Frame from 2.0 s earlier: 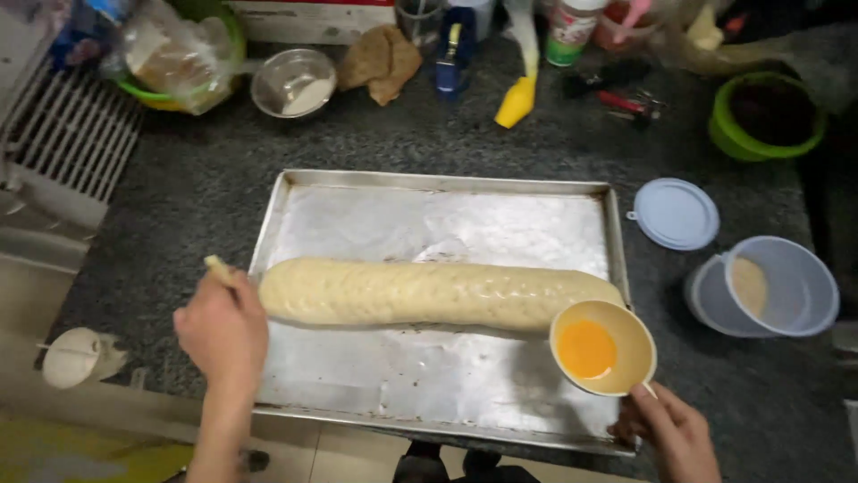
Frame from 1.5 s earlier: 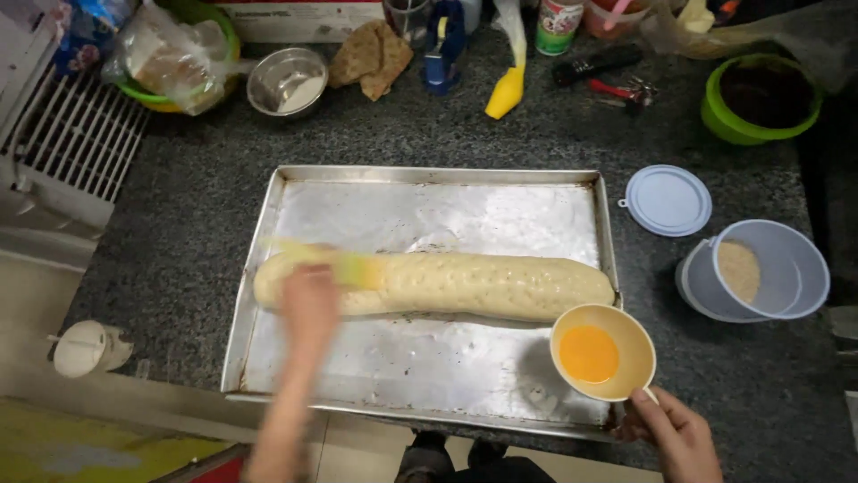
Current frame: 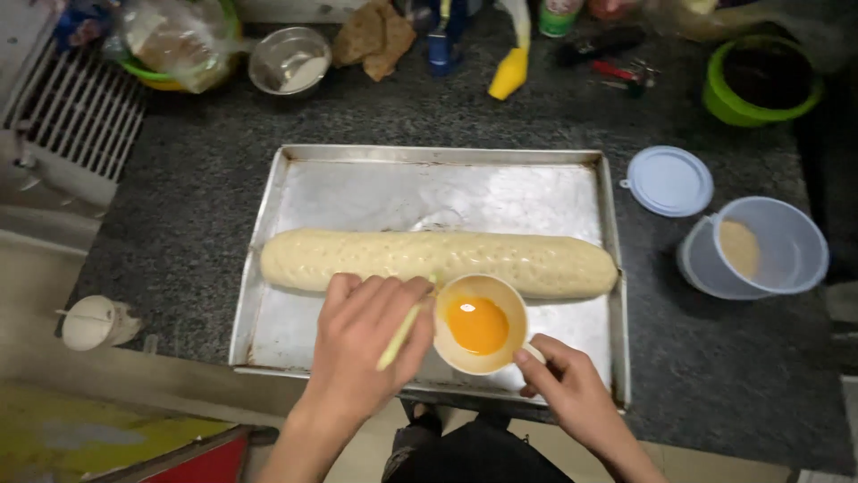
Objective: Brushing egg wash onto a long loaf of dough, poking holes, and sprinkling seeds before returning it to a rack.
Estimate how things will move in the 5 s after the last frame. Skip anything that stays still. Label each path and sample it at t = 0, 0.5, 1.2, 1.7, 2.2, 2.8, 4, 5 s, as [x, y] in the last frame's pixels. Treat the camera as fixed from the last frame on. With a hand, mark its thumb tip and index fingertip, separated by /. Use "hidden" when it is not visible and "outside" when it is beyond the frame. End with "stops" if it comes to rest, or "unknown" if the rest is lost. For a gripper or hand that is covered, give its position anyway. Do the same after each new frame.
yellow pastry brush with green band: [409, 322] [330, 309] [288, 311] [340, 330] [394, 332] [499, 334] [438, 323] [356, 250]
cream cup of egg wash: [479, 325] [449, 297] [423, 302] [479, 317] [516, 323] [589, 328] [649, 329] [629, 343]
left hand: [425, 298]/[427, 291] [345, 304]/[349, 309] [311, 321]/[320, 316] [380, 334]/[381, 347] [404, 322]/[422, 343] [482, 329]/[491, 318] [447, 309]/[446, 319] [337, 261]/[349, 257]
right hand: [518, 352]/[529, 379] [518, 329]/[517, 358] [508, 334]/[502, 360] [560, 347]/[553, 368] [586, 345]/[581, 366] [642, 351]/[631, 367] [693, 356]/[677, 367] [665, 382]/[656, 404]

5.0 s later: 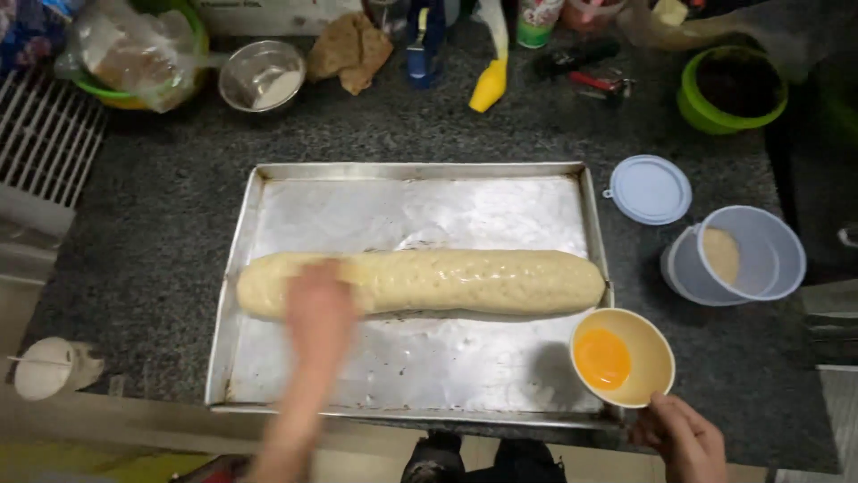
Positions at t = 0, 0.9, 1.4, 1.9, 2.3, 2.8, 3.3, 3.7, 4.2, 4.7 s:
yellow pastry brush with green band: [338, 275] [632, 310] [651, 341] [764, 392] outside outside outside hidden hidden hidden
cream cup of egg wash: [622, 358] [735, 407] [755, 411] [764, 408] [815, 417] [823, 423] hidden hidden hidden hidden
thin metal pin: [37, 361] [37, 361] [37, 361] [37, 361] [37, 361] [37, 361] [37, 361] [37, 361] [54, 355] [70, 340]
left hand: [318, 286]/[331, 282] [587, 318]/[620, 291] [601, 332]/[623, 335] [697, 371]/[728, 368] [816, 432]/outside [727, 435]/[803, 436] [337, 394]/[326, 372] [123, 403]/[131, 403] [39, 340]/[37, 356] [61, 349]/[86, 342]
right hand: [657, 392]/[649, 414] [729, 428]/[729, 457] [726, 427]/[732, 460] [732, 423]/[731, 452] [780, 431]/[769, 451] [829, 435]/[821, 439] [735, 337]/[728, 338] [536, 295]/[530, 302] [446, 286]/[445, 297] [398, 320]/[396, 312]

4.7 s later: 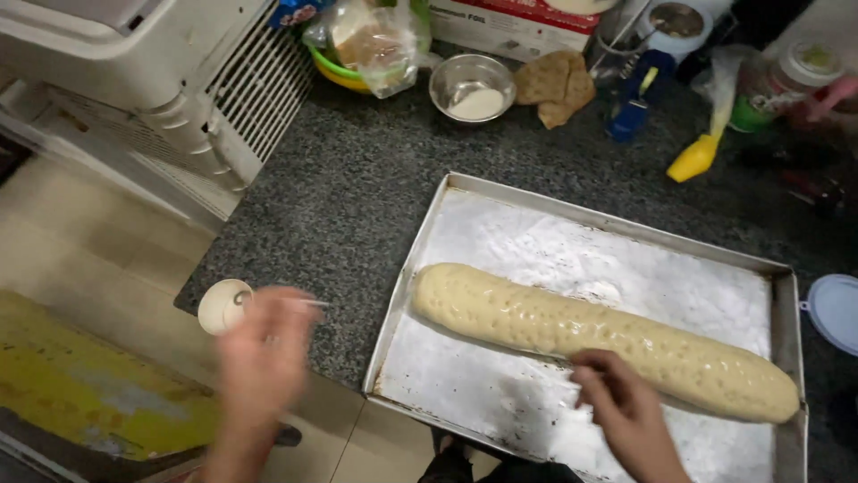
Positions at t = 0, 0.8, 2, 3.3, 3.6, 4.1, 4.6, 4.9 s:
thin metal pin: [300, 301] [499, 366] [442, 275] [445, 276] [448, 275] [495, 294] stops
left hand: [293, 307]/[304, 304] [473, 355]/[477, 355] [436, 268]/[431, 270] [441, 280]/[437, 281] [444, 277]/[440, 278] [488, 293]/[485, 300] stops
right hand: [582, 374]/[572, 364] [523, 380]/[515, 391] [562, 383]/[550, 395] [568, 393]/[557, 404] [575, 397]/[562, 408] [580, 405]/[567, 414] stops

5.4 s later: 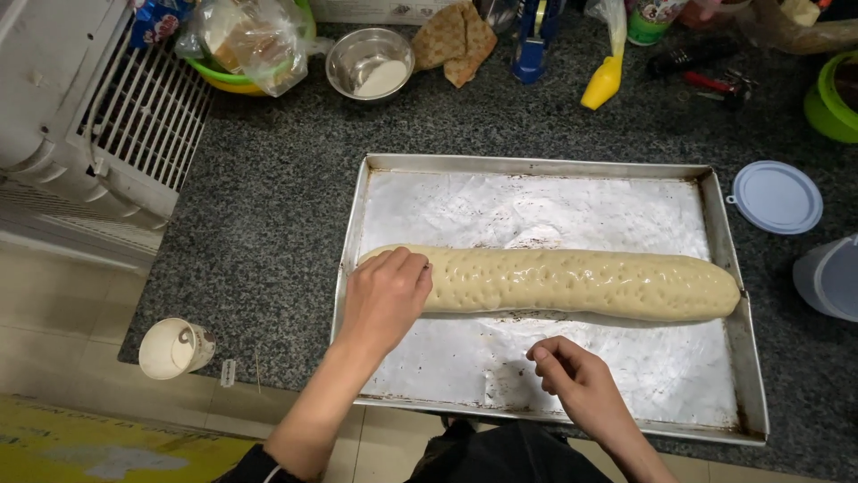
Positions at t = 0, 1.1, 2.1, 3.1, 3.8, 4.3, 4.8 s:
thin metal pin: [428, 266] [473, 251] [475, 254] [517, 248] [516, 250] [511, 248] [565, 236]
left hand: [422, 267]/[419, 277] [468, 254]/[462, 260] [468, 256]/[465, 261] [514, 250]/[511, 254] [512, 253]/[505, 259] [514, 251]/[503, 260] [566, 240]/[556, 249]
right hand: [538, 353]/[530, 364] [562, 358]/[553, 370] [560, 360]/[551, 372] [580, 364]/[570, 375] [590, 368]/[578, 379] [602, 373]/[590, 385] [625, 372]/[612, 384]

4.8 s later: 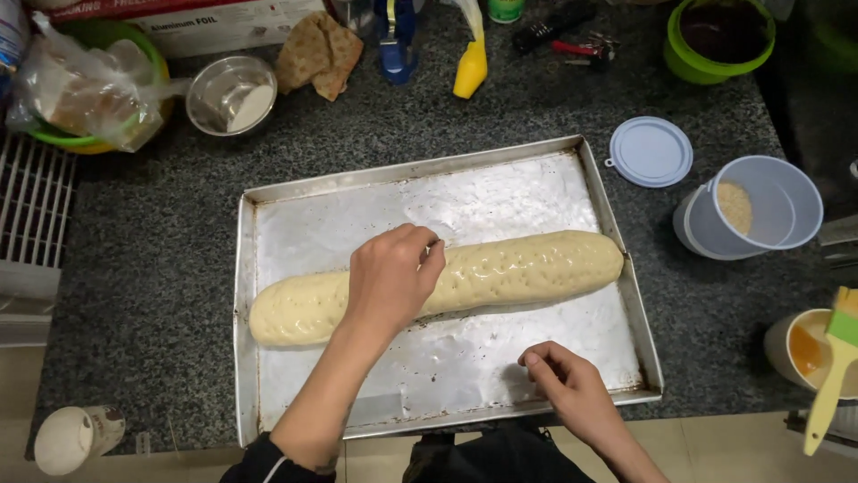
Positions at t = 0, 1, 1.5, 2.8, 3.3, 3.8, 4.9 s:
thin metal pin: [436, 243] [441, 256] [502, 235] [503, 249] [553, 228] [558, 230] [598, 221]
left hand: [436, 247]/[431, 257] [443, 256]/[437, 273] [502, 239]/[493, 249] [499, 253]/[485, 267] [554, 232]/[541, 240] [560, 235]/[546, 242] [600, 227]/[581, 233]
right hand: [529, 358]/[522, 371] [538, 359]/[531, 372] [557, 356]/[548, 369] [566, 363]/[557, 376] [575, 359]/[566, 371] [583, 360]/[572, 372] [597, 360]/[584, 371]

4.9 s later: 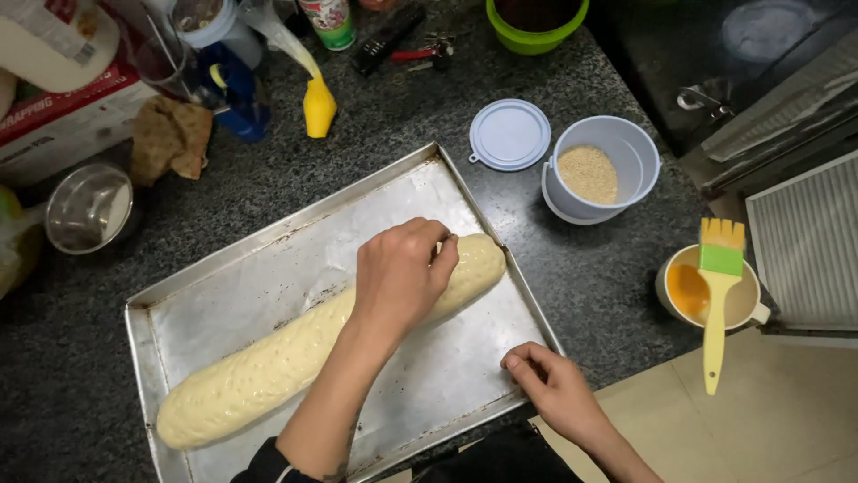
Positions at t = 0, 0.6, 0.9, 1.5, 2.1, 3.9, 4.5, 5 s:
thin metal pin: [448, 236] [483, 217] [487, 218] [488, 219] [479, 227] outside hidden hidden
light blue tub of sesame seeds: [601, 169] [601, 169] [601, 169] [601, 169] [601, 169] hidden outside outside
left hand: [449, 242]/[438, 252] [483, 222]/[467, 236] [485, 222]/[469, 237] [484, 224]/[467, 240] [479, 229]/[469, 242] outside outside outside
right hand: [511, 359]/[505, 372] [524, 359]/[518, 371] [528, 358]/[520, 369] [530, 357]/[522, 369] [538, 355]/[531, 365] unknown

